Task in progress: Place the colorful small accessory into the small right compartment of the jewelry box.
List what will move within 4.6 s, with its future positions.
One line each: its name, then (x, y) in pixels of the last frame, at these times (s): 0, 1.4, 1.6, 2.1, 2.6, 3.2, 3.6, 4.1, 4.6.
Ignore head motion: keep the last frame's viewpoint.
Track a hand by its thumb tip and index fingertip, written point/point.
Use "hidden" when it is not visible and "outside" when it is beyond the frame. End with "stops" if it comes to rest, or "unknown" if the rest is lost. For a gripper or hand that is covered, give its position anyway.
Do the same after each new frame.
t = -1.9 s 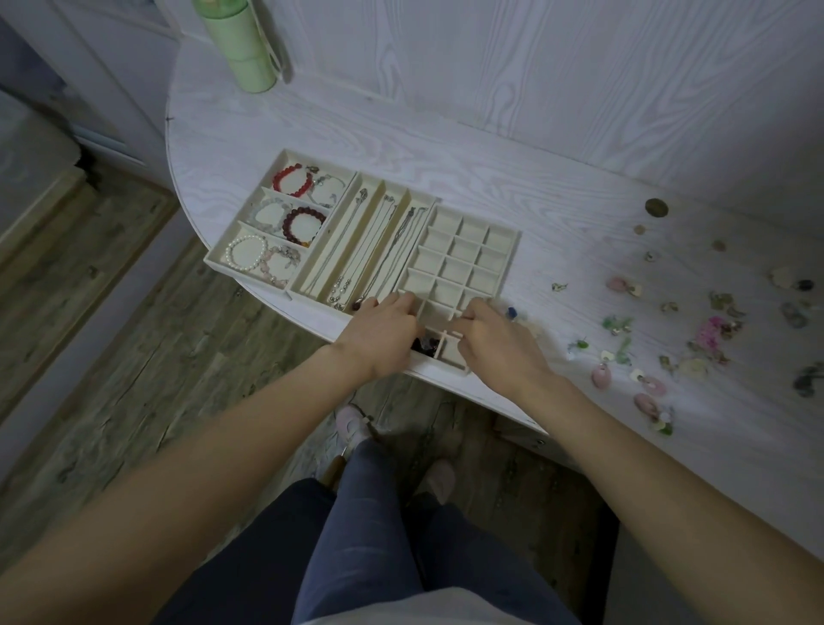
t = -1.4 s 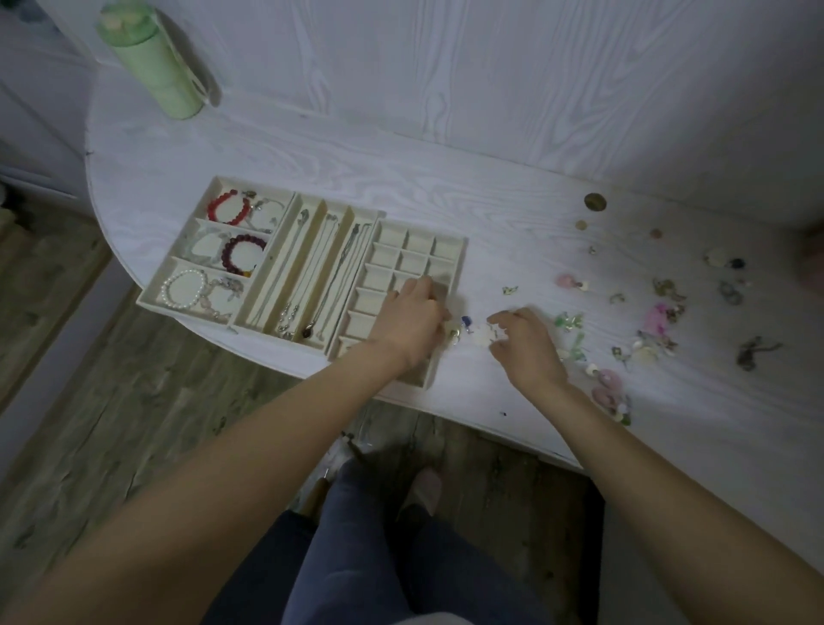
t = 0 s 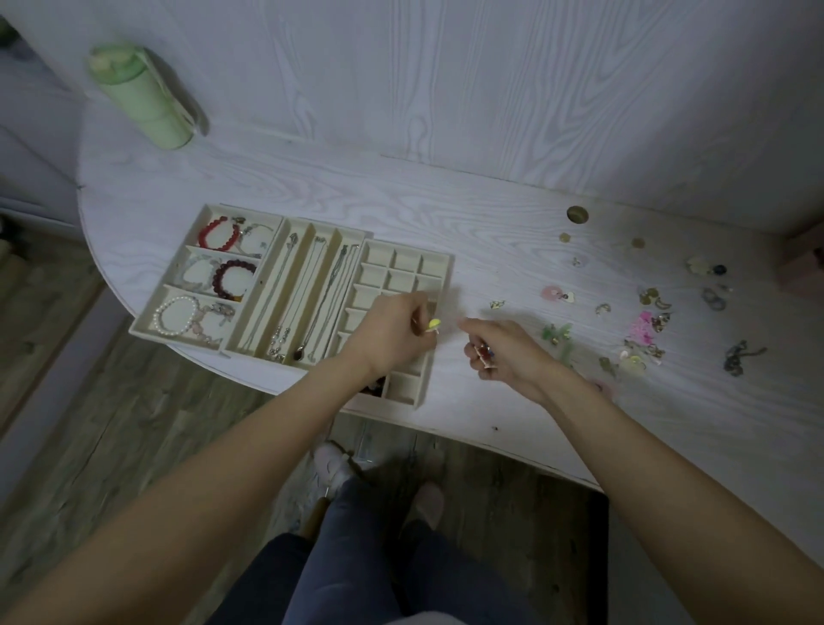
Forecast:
yellow bead earring: (433, 323) (341, 345) (342, 346) (341, 347) (337, 342) (338, 344) (339, 343) (336, 344) hidden
white, red and blue flower earring: (483, 352) hidden hidden hidden hidden hidden hidden (371, 337) (366, 332)
left hand: (431, 333)/(422, 330) (292, 356)/(327, 322) (291, 355)/(327, 322) (294, 351)/(327, 322) (297, 348)/(313, 331) (300, 347)/(318, 330) (307, 337)/(325, 321) (308, 346)/(340, 323) (367, 330)/(368, 326)
right hand: (455, 322)/(473, 342) (339, 345)/(336, 331) (342, 344)/(354, 342) (357, 338)/(347, 337) (349, 334)/(345, 332) (334, 343)/(341, 334) (336, 343)/(345, 335) (365, 317)/(358, 328) (373, 333)/(374, 313)

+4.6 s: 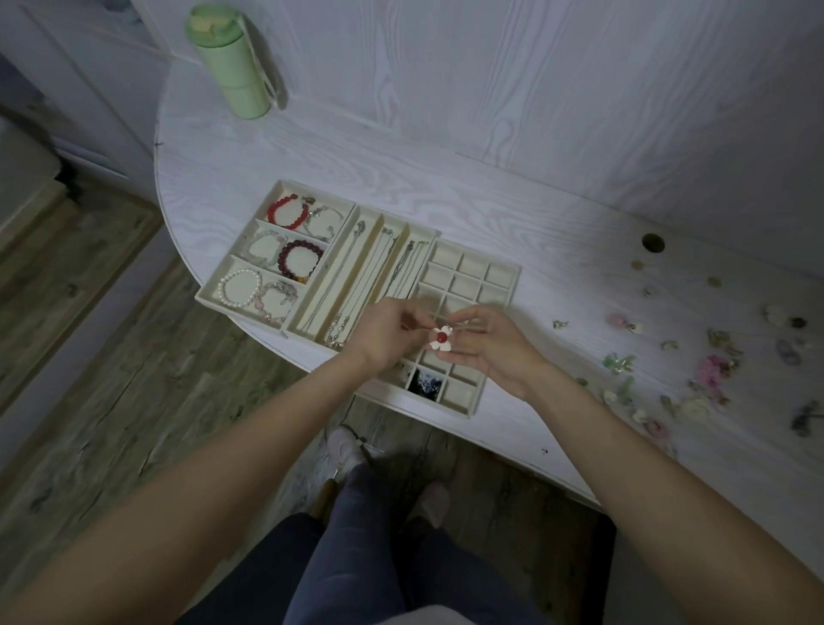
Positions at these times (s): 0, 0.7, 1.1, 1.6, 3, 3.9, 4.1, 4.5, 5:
white, red and blue flower earring: (442, 338) (436, 352) (436, 358) stops
left hand: (435, 334)/(436, 330) (425, 335)/(434, 334) (424, 333)/(432, 333) (430, 331)/(434, 317) (412, 354)/(420, 343) (425, 334)/(432, 298) (431, 332)/(430, 301) (427, 327)/(429, 310) (430, 329)/(435, 312)
right hand: (443, 339)/(445, 317) (452, 348)/(451, 341) (454, 355)/(445, 354) (451, 357)/(445, 354) (447, 353)/(442, 351) (429, 361)/(447, 364) (436, 359)/(446, 370) (434, 361)/(452, 371) (431, 367)/(452, 373)

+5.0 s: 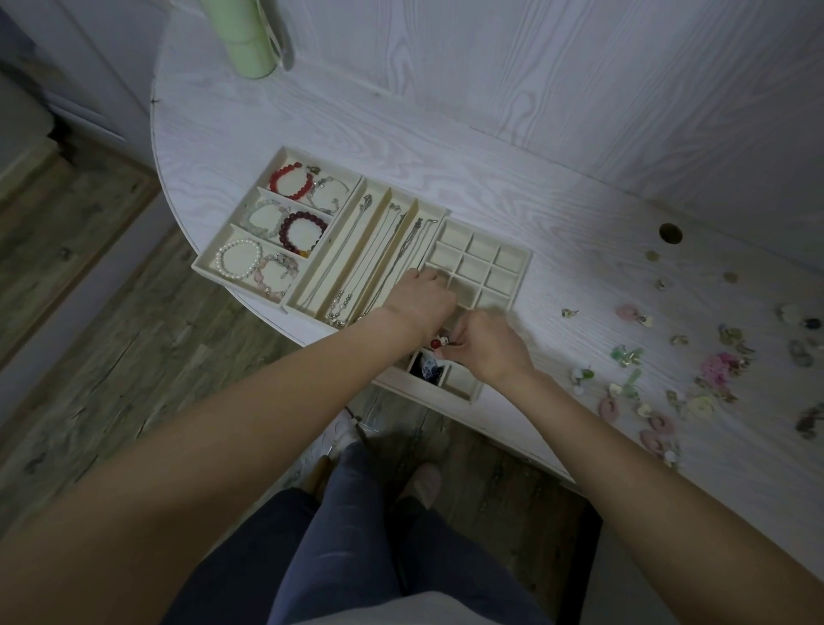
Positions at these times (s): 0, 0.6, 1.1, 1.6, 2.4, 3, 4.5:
left hand: (436, 312)/(441, 294) (432, 314)/(441, 303) (422, 332)/(422, 325) (416, 332)/(425, 324) (421, 332)/(433, 321) (417, 331)/(432, 323) (440, 331)/(443, 321)
right hand: (434, 351)/(456, 357) (450, 342)/(443, 347) (459, 339)/(450, 341) (450, 338)/(449, 345) (451, 338)/(449, 345) (453, 342)/(444, 340) (483, 333)/(468, 340)

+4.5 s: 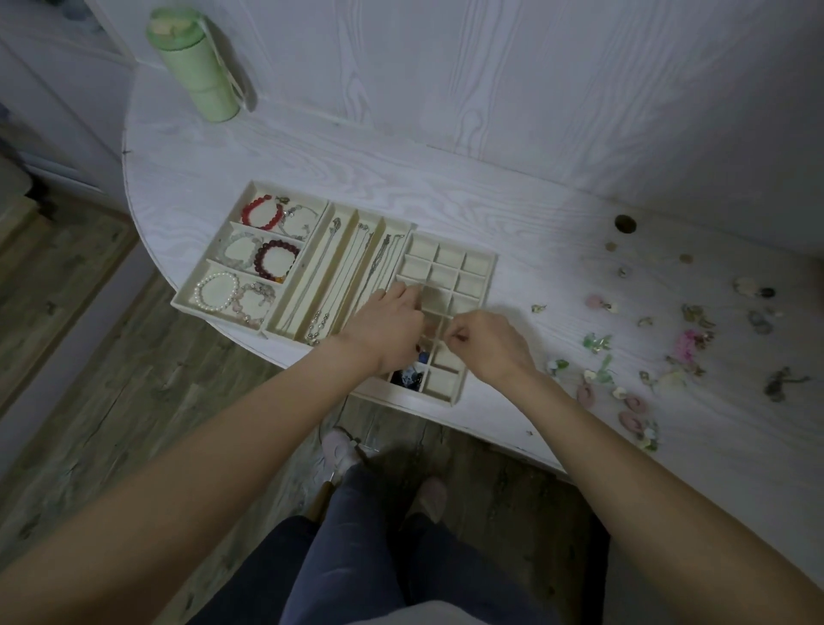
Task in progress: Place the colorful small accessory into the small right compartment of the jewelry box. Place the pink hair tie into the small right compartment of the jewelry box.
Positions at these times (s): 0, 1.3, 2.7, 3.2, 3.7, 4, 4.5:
pink oval accessory with cream charm: (597, 303) (591, 314) (431, 365) (440, 374) (439, 385) stops
left hand: (414, 338)/(417, 329) (595, 304)/(593, 304) (426, 359)/(428, 358) (432, 370)/(438, 365) (444, 379)/(436, 360) (442, 370)/(436, 350) (449, 376)/(439, 358)
right hand: (455, 335)/(442, 344) (604, 318)/(602, 312) (444, 360)/(441, 356) (451, 370)/(450, 368) (451, 382)/(443, 383) (450, 378)/(449, 376) (444, 376)/(451, 378)

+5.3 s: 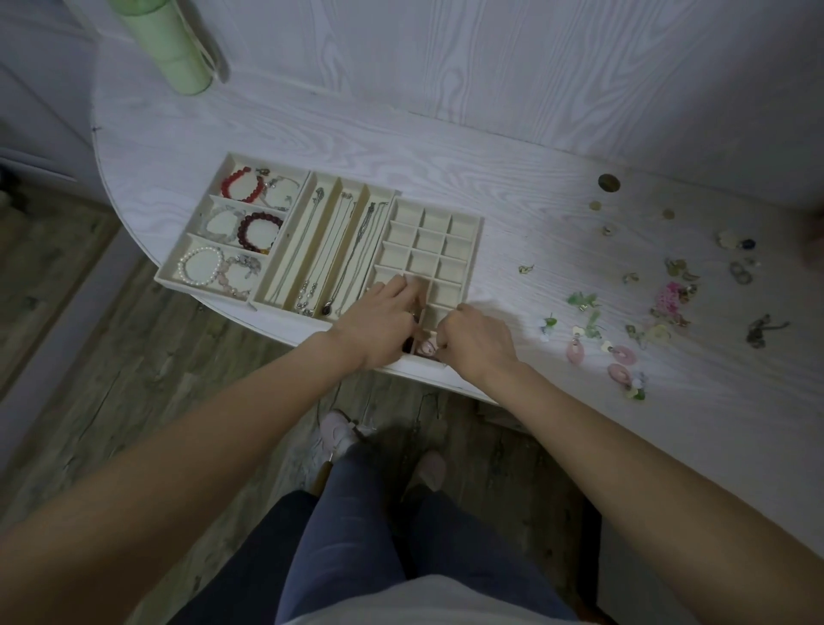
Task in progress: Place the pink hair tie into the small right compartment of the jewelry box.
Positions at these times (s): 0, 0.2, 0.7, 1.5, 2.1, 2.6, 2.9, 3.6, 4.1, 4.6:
pink oval accessory with cream charm: (574, 350) (574, 350) (574, 350) (574, 350) (574, 350) (574, 350) (577, 340) (584, 312) (496, 292) (434, 322)
left hand: (408, 331)/(419, 327) (406, 332)/(410, 329) (407, 332)/(417, 326) (405, 337)/(422, 333) (407, 333)/(413, 331) (459, 315)/(475, 306) (531, 310)/(543, 304) (580, 319)/(582, 318) (496, 287)/(497, 285) (440, 329)/(431, 323)
right hand: (437, 341)/(441, 341) (438, 340)/(440, 340) (441, 344)/(440, 350) (448, 347)/(442, 350) (437, 346)/(442, 349) (496, 313)/(485, 316) (586, 333)/(575, 315) (588, 310)/(594, 308) (499, 294)/(505, 288) (444, 320)/(443, 308)

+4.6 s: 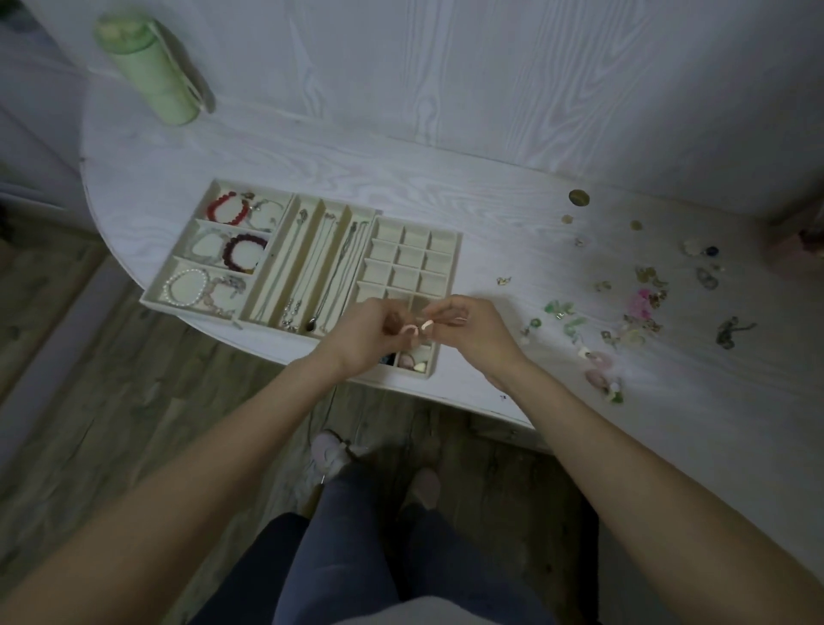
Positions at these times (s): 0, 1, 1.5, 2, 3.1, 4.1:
pink oval accessory with cream charm: (413, 332) (409, 356) stops
left hand: (419, 339)/(411, 334) (405, 343)/(404, 344) (407, 345)/(395, 344) (400, 344)/(409, 343) (394, 355)/(409, 345) (395, 356)/(404, 349)
right hand: (423, 331)/(421, 319) (426, 354)/(425, 349) (424, 354)/(427, 345) (432, 344)/(428, 345) (433, 349)/(422, 342) (423, 352)/(421, 349)

